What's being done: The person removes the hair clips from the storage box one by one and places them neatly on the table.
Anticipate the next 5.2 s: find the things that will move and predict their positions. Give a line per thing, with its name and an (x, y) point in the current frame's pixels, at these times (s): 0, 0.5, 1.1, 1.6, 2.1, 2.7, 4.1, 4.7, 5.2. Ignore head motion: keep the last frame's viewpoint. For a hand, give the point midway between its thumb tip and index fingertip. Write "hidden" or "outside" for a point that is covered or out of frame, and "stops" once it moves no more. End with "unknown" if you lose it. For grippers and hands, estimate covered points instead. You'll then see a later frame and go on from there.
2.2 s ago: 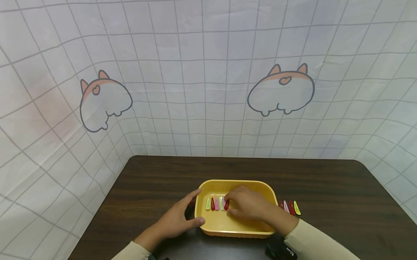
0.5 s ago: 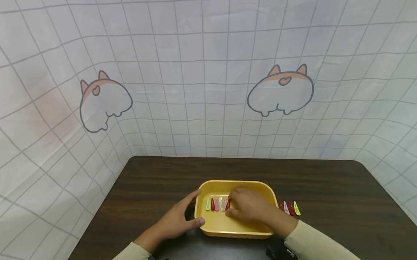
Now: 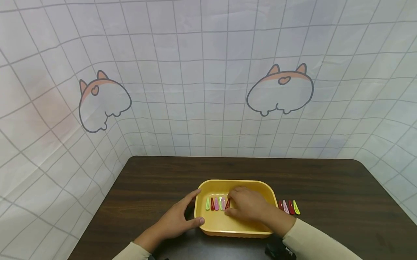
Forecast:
red hair clip: (227, 204) (229, 203) (231, 199) (237, 197) (248, 196) (255, 196) (278, 194) (286, 196) (291, 197)
right hand: (227, 203) (227, 202) (229, 198) (234, 195) (244, 194) (252, 194) (272, 192) (280, 194) (284, 196)

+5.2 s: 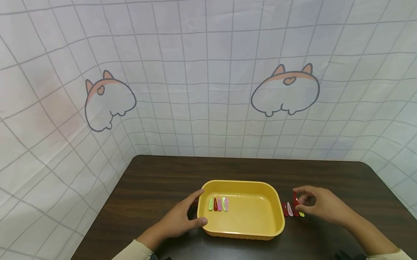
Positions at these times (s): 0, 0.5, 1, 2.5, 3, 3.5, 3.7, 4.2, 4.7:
red hair clip: (296, 199) (300, 202) (304, 206) (305, 209) stops
right hand: (289, 197) (293, 200) (297, 204) (298, 208) (293, 192) (280, 192) (276, 193) (266, 192) (257, 193)

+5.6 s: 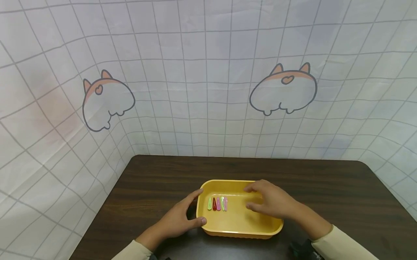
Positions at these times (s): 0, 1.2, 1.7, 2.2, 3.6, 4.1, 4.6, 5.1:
light pink hair clip: (226, 204) (226, 204) (226, 204) (226, 204) (226, 203) (228, 202) (231, 200) (235, 198)
right hand: (244, 196) (229, 199) (227, 200) (226, 202) (224, 202) (227, 201) (230, 199) (233, 196)

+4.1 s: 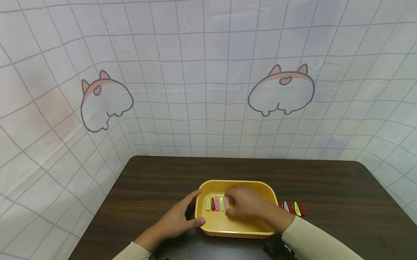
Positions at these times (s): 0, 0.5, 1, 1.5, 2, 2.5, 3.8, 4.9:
light pink hair clip: (227, 203) (230, 201) (233, 198) (242, 195) (249, 194) (257, 194) (277, 191) (297, 193)
right hand: (225, 202) (228, 200) (231, 197) (239, 194) (246, 193) (254, 192) (272, 190) (290, 192)

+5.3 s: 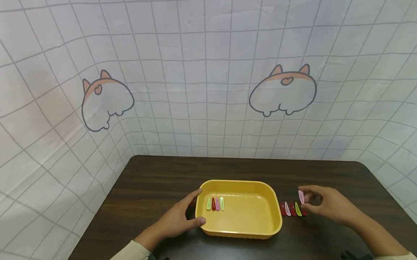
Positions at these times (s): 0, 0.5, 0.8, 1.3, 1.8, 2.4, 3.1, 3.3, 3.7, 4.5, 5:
light pink hair clip: (302, 196) (305, 199) (306, 202) (308, 204) (309, 206) (309, 207) stops
right hand: (295, 195) (299, 197) (300, 200) (302, 202) (302, 204) (301, 205) (300, 199) (297, 195) (287, 190) (270, 190) (261, 192)

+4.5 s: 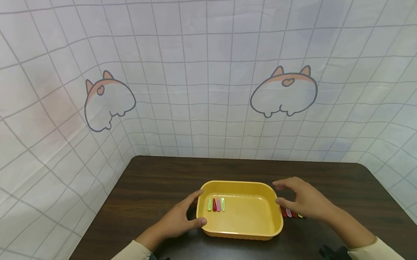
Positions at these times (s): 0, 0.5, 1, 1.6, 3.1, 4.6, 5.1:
right hand: (271, 191) (262, 193) (254, 194) (245, 196) (230, 199) (223, 202) (222, 203)

